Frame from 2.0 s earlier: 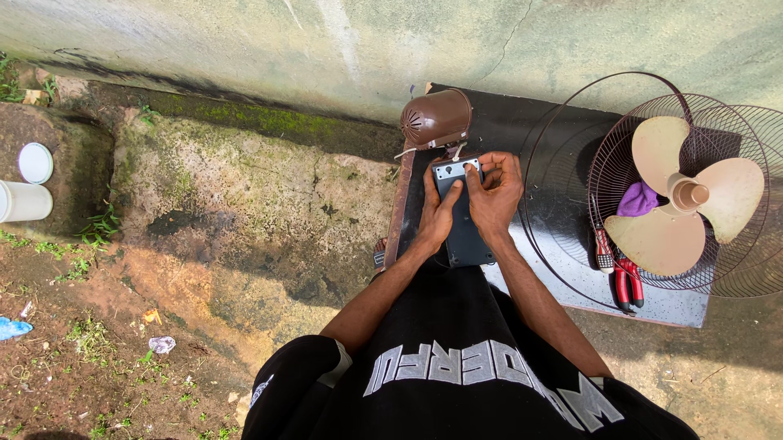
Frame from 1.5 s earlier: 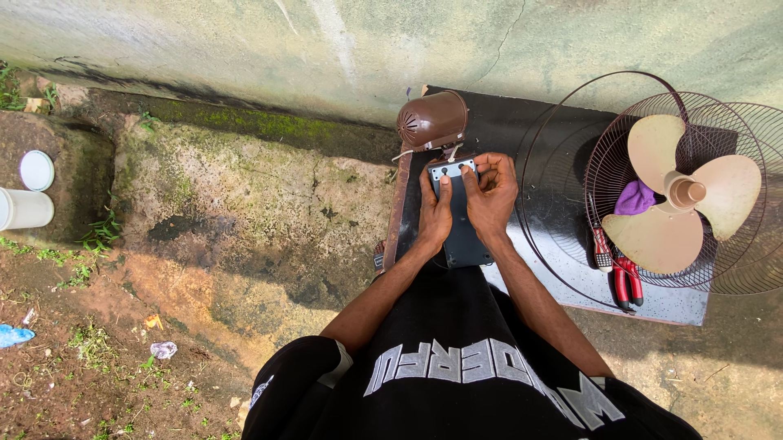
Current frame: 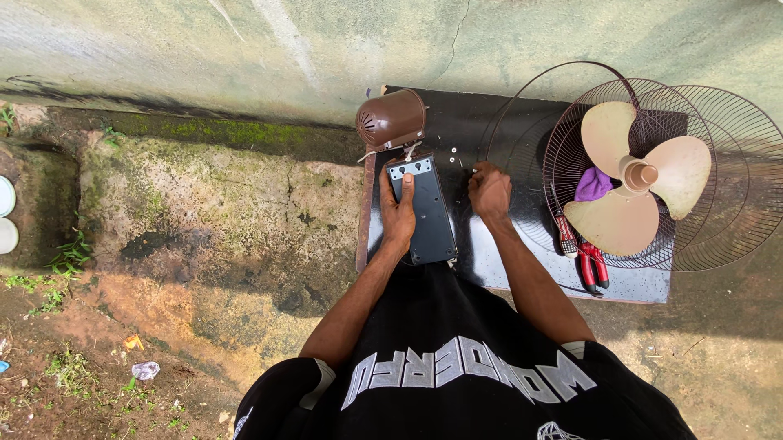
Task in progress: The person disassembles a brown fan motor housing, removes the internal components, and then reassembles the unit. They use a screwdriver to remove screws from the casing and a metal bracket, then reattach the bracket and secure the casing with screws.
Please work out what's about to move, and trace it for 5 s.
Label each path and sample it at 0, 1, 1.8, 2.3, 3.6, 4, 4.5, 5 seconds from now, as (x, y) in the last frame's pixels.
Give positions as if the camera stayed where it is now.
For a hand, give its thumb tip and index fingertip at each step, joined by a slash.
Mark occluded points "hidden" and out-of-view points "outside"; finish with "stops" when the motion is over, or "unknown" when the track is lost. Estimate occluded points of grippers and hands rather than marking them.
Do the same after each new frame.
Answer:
right hand: (475, 181)/(476, 171) (442, 156)/(440, 153) (431, 160)/(434, 157) (462, 149)/(461, 150) (433, 163)/(434, 164) (426, 166)/(430, 168) (426, 173)/(430, 170) (495, 201)/(498, 199)

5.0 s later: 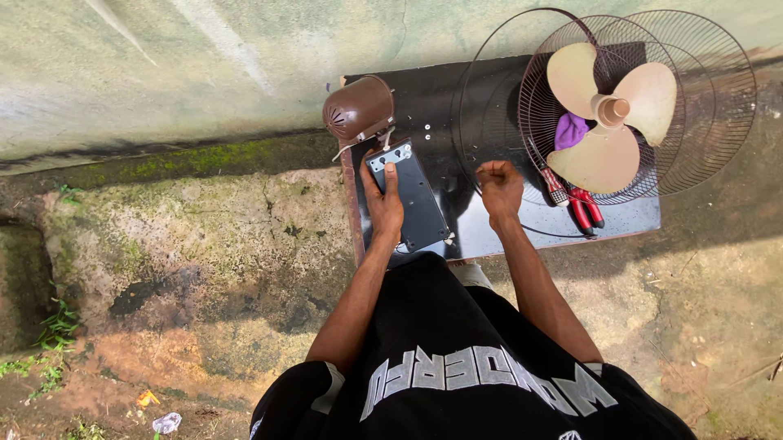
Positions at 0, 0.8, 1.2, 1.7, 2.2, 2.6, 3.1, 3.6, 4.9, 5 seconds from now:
red and white patterned screwdriver: (552, 183) (515, 179) (500, 168) (459, 146) (453, 148) (451, 149) (446, 155) (448, 154) (451, 148) (451, 148)
left hand: (389, 167)/(370, 152) (386, 164)/(357, 162) (395, 165)/(374, 152) stops
right hand: (479, 171)/(482, 168) (512, 195)/(521, 177) (498, 182)/(503, 166) (459, 148)/(470, 131) (455, 151)/(466, 135) (453, 154)/(463, 139) (455, 167)/(455, 147) (459, 165)/(460, 146) (457, 142)/(465, 132) (458, 142)/(466, 135)

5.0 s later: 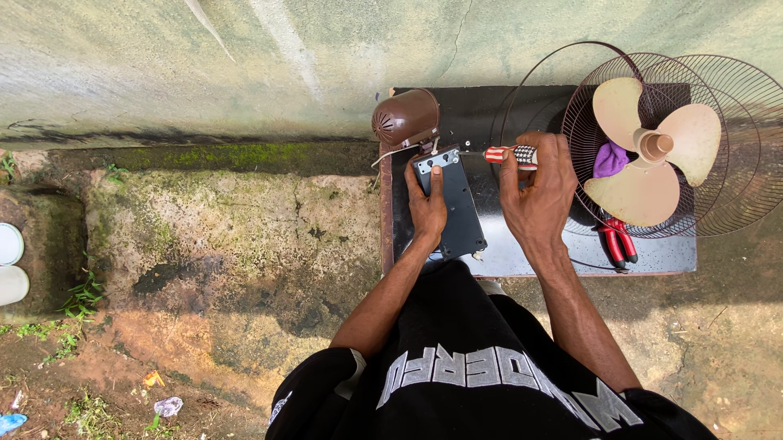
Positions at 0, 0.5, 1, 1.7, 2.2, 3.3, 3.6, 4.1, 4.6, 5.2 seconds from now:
red and white patterned screwdriver: (503, 155) (475, 162) (475, 153) (468, 154) (480, 152) (486, 152) (484, 155) (477, 162) (486, 157) (477, 160)
right hand: (508, 151)/(517, 145) (480, 179)/(473, 154) (473, 159)/(487, 136) (477, 158)/(476, 137) (480, 161)/(503, 137) (477, 161)/(503, 136) (483, 166)/(504, 135) (484, 173)/(483, 146) (484, 169)/(509, 132) (478, 170)/(490, 150)

